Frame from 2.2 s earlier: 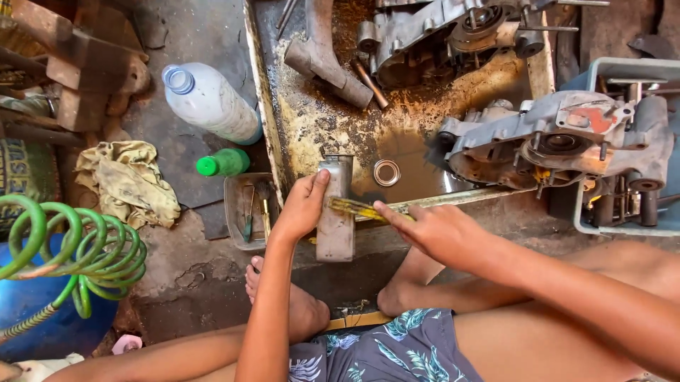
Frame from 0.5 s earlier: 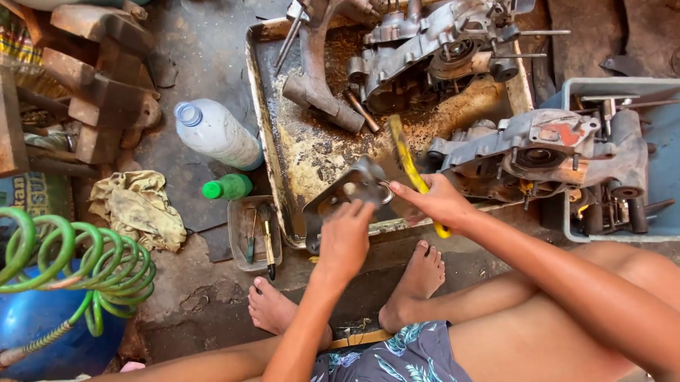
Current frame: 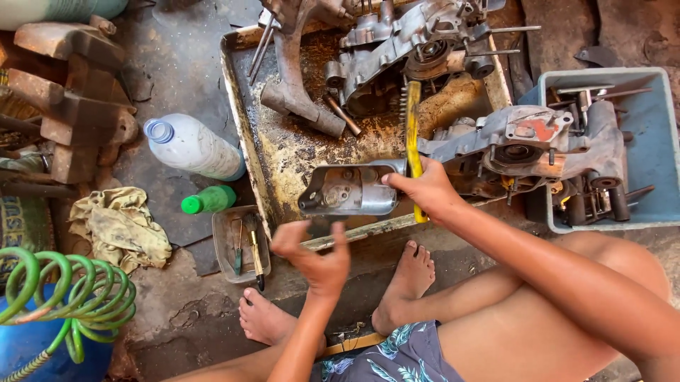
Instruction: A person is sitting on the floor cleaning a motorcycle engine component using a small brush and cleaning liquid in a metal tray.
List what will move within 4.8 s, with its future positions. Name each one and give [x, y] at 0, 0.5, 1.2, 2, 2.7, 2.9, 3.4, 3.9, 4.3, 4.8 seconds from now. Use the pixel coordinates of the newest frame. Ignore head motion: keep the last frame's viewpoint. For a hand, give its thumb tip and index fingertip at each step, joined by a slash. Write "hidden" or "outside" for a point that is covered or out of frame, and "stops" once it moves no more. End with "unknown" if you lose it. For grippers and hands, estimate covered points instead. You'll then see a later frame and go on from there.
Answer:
gray metal engine cover housing: [351, 190] [317, 204] [298, 219] [318, 228] [315, 229] [319, 229] [320, 226] [314, 221] [288, 201] [323, 202]
yellow-handled wire brush: [414, 152] [392, 197] [331, 235] [334, 217] [333, 223] [332, 213] [331, 221] [345, 229] [356, 238] [378, 167]
left hand: [337, 224]/[307, 222] [247, 208]/[279, 170] [238, 205]/[280, 176] [264, 197]/[307, 177] [263, 195]/[307, 176] [266, 195]/[310, 179] [273, 191]/[311, 173] [299, 195]/[300, 184] [304, 194]/[274, 174] [352, 207]/[298, 185]
right hand: [385, 181]/[398, 175] [364, 215]/[369, 215] [359, 268]/[339, 238] [356, 243]/[336, 220] [351, 247]/[331, 228] [354, 235]/[337, 222] [350, 242]/[334, 229] [354, 245]/[341, 234] [380, 254]/[363, 244] [379, 172]/[373, 188]

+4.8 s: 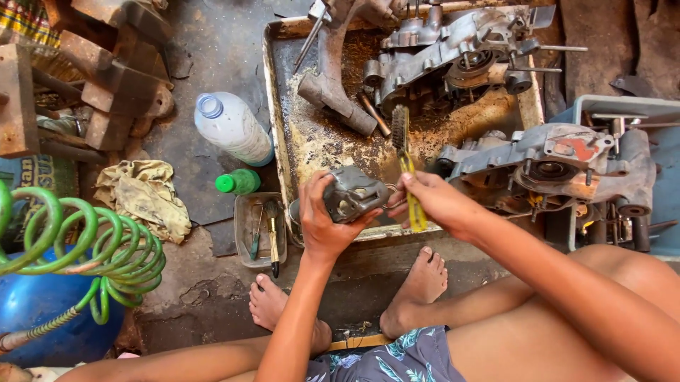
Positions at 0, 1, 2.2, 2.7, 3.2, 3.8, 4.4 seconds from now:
gray metal engine cover housing: [351, 196] [373, 197] [375, 205] [366, 212] [372, 198] [377, 194] [344, 201]
yellow-handled wire brush: [407, 168] [411, 159] [413, 142] [410, 151] [430, 148] [430, 156] [410, 173]
left hand: [381, 205]/[331, 176] [381, 220]/[337, 173] [343, 192]/[357, 203] [331, 187]/[361, 204] [332, 194]/[338, 204] [338, 192]/[331, 209] [323, 205]/[314, 212]
right hand: [408, 173]/[399, 188] [408, 170]/[399, 176] [414, 156]/[407, 166] [412, 166]/[402, 169] [429, 156]/[424, 156] [429, 157]/[422, 159] [408, 180]/[401, 185]

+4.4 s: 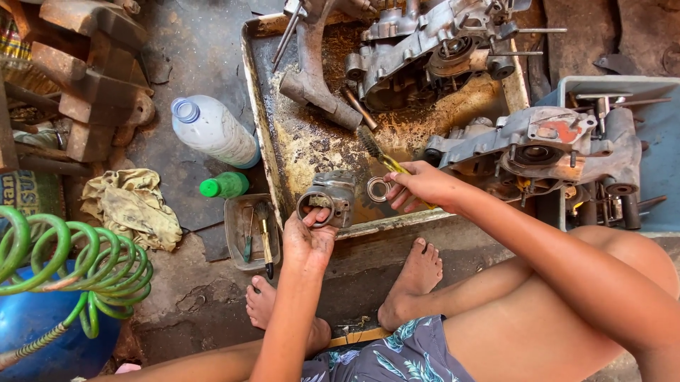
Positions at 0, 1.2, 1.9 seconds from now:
gray metal engine cover housing: [330, 198] [328, 195] [358, 183]
yellow-handled wire brush: [395, 167] [429, 122] [435, 134]
left hand: [309, 204]/[301, 211] [253, 196]/[285, 191] [312, 184]/[335, 188]
right hand: [394, 173]/[387, 179] [423, 121]/[408, 140] [410, 145]/[425, 152]

